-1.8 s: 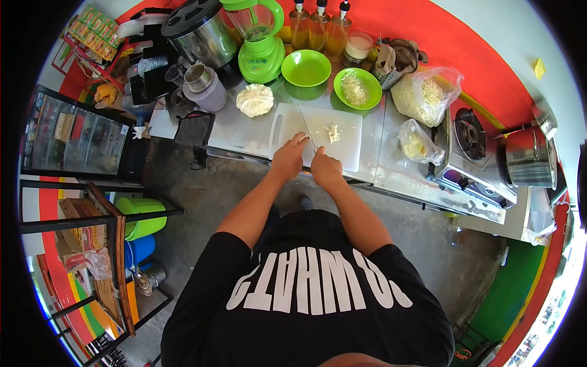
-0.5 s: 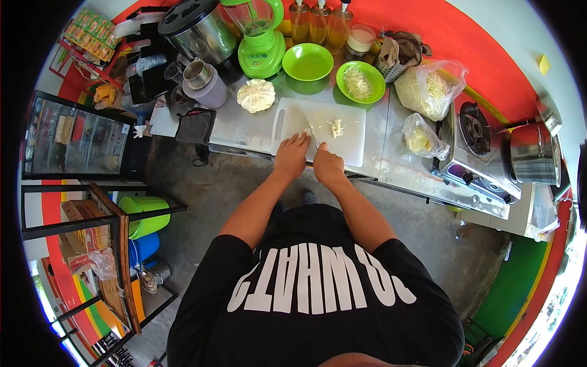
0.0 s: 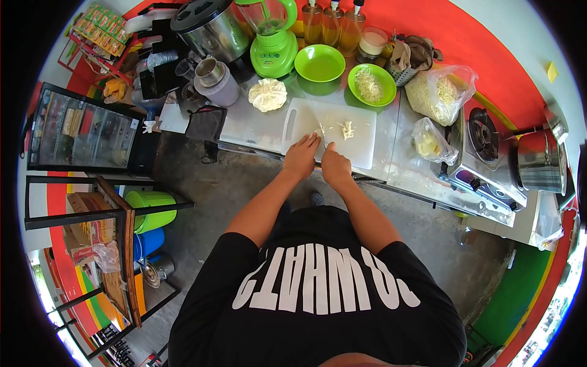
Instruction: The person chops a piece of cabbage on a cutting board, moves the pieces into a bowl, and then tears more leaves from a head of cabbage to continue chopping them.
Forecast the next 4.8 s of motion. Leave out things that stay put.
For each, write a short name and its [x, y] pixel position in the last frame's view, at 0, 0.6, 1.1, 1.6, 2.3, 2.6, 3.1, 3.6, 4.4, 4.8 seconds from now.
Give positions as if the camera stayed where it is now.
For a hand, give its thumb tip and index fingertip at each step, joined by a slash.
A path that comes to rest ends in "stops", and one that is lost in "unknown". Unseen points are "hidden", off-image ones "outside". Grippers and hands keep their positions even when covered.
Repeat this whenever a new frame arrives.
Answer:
kitchen knife: [322, 130] [321, 126] [320, 126] [318, 124] [318, 122] [317, 123] [319, 124] [329, 132] [346, 138] [342, 144]
piece of cabbage leaf: [318, 133] [318, 133] [319, 133] [316, 135] [317, 140] [315, 142] [316, 139] [312, 138] [325, 140] [329, 141]
left hand: [308, 157]/[318, 137] [307, 156]/[317, 138] [307, 156]/[317, 138] [309, 157]/[318, 138] [309, 155]/[316, 136] [309, 155]/[316, 136] [308, 152]/[316, 135] [305, 144]/[304, 136] [317, 156]/[325, 141] [319, 159]/[330, 145]
right hand: [327, 165]/[334, 151] [332, 162]/[336, 148] [328, 162]/[332, 149] [327, 163]/[331, 150] [328, 159]/[333, 144] [327, 160]/[332, 147] [333, 163]/[336, 148] [344, 166]/[349, 156] [358, 168]/[364, 159] [352, 173]/[360, 169]

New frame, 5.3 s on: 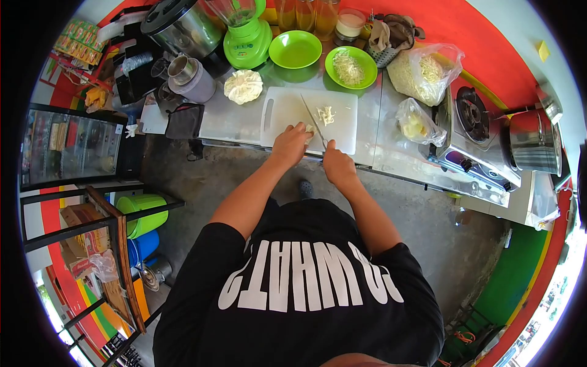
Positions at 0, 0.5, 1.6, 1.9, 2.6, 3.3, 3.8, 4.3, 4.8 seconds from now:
right hand: [330, 157]/[334, 149] [328, 160]/[331, 151] [321, 156]/[325, 145] [321, 156]/[326, 146] [320, 160]/[326, 152] [319, 158]/[324, 147] [319, 165]/[324, 153] stops

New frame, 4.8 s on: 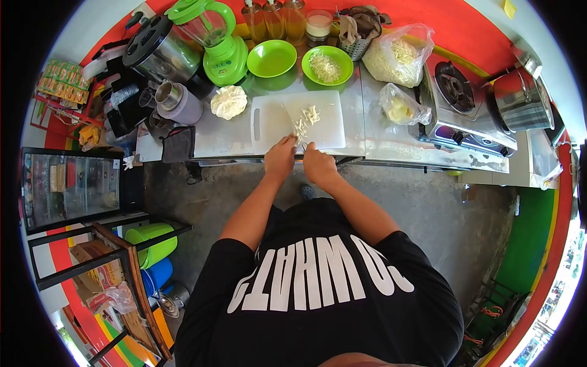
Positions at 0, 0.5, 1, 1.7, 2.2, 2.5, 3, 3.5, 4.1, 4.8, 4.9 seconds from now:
kitchen knife: [296, 128] [294, 130] [294, 129] [293, 128] [309, 118] [300, 128] [302, 132] [299, 129] [295, 129] stops
left hand: [295, 149]/[296, 139] [294, 149]/[294, 138] [294, 149]/[294, 141] [289, 152]/[292, 145] [287, 149]/[290, 143] stops
right hand: [311, 164]/[314, 153] [309, 163]/[313, 154] [309, 162]/[313, 148] [306, 166]/[311, 155] [321, 150]/[325, 141] [316, 156]/[323, 149] [321, 158]/[325, 150] [321, 158]/[323, 148] [314, 162]/[317, 153] [309, 160]/[313, 148] [309, 161]/[313, 148]

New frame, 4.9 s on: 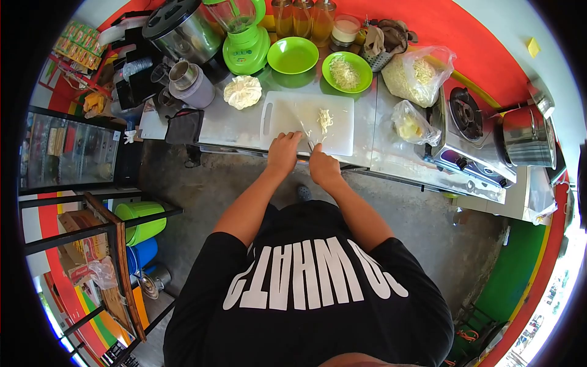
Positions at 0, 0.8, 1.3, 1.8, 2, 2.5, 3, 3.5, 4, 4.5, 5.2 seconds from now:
kitchen knife: [304, 129] [302, 129] [302, 125] [300, 126] [298, 124] [296, 119] [317, 117] [303, 123] [301, 129] [297, 135] [296, 131]
piece of cabbage leaf: [302, 135] [300, 136] [300, 135] [299, 136] [297, 134] [295, 129] [296, 122] [296, 125] [297, 130] [298, 129] [293, 127]
left hand: [290, 147]/[300, 136] [289, 148]/[298, 139] [289, 148]/[297, 140] [294, 142]/[297, 140] [294, 140]/[297, 139] [293, 136]/[295, 135] [291, 127]/[291, 124] [291, 131]/[293, 126] stops
right hand: [314, 164]/[321, 152] [313, 166]/[318, 153] [314, 160]/[318, 148] [313, 161]/[317, 149] [314, 162]/[319, 150] [307, 156]/[313, 146] [317, 144]/[326, 148] [298, 147]/[306, 153] [297, 151]/[307, 158] [292, 155]/[299, 162] [294, 159]/[300, 157]

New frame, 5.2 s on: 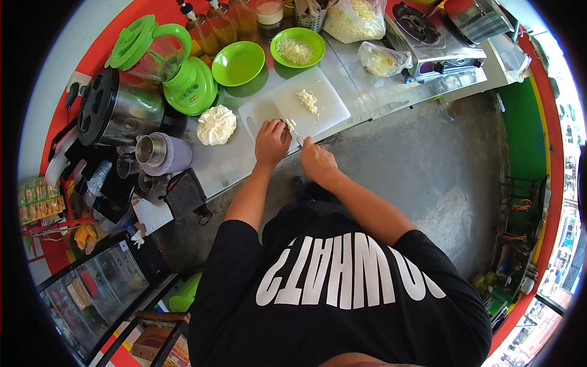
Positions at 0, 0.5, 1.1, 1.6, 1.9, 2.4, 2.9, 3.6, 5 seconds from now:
kitchen knife: [290, 128] [292, 132] [289, 126] [289, 129] [288, 127] [287, 129] [285, 129] [282, 130] [277, 125]
left hand: [288, 132]/[286, 127] [287, 131]/[286, 126] [285, 133]/[285, 127] [284, 133]/[284, 129] [284, 133]/[283, 129] [282, 132]/[281, 128] [281, 130]/[279, 125] [277, 127]/[275, 124] [270, 128]/[268, 126]

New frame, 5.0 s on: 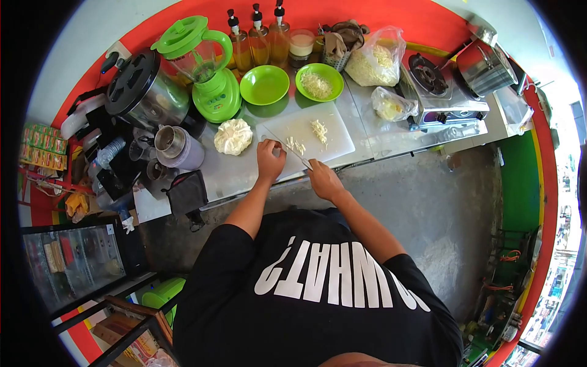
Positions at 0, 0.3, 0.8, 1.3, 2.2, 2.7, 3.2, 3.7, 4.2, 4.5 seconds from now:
kitchen knife: [289, 149] [290, 156] [300, 152] [333, 167] [328, 131] [329, 135] [332, 131] [339, 105] [333, 102] [332, 98]
white plastic cutting board: [305, 140] [305, 140] [305, 140] [305, 140] [305, 140] [305, 140] [299, 155] [280, 130] [296, 108] [309, 103]
pile of chopped cabbage: [319, 131] [319, 131] [319, 131] [319, 131] [319, 131] [319, 131] [318, 146] [296, 112] [305, 85] [324, 81]
left hand: [282, 150]/[281, 148] [279, 159]/[274, 156] [300, 173]/[318, 155] [301, 162]/[313, 143] [272, 158]/[258, 148] [266, 147]/[261, 147] [267, 165]/[271, 170] [252, 158]/[258, 160] [276, 132]/[281, 132] [289, 123]/[293, 123]
right hand: [307, 172]/[311, 166] [311, 175]/[314, 169] [321, 173]/[326, 167] [353, 188]/[357, 180] [338, 149]/[343, 144] [343, 152]/[346, 136] [354, 152]/[352, 145] [361, 120]/[361, 119] [356, 113]/[355, 114] [354, 112]/[353, 115]

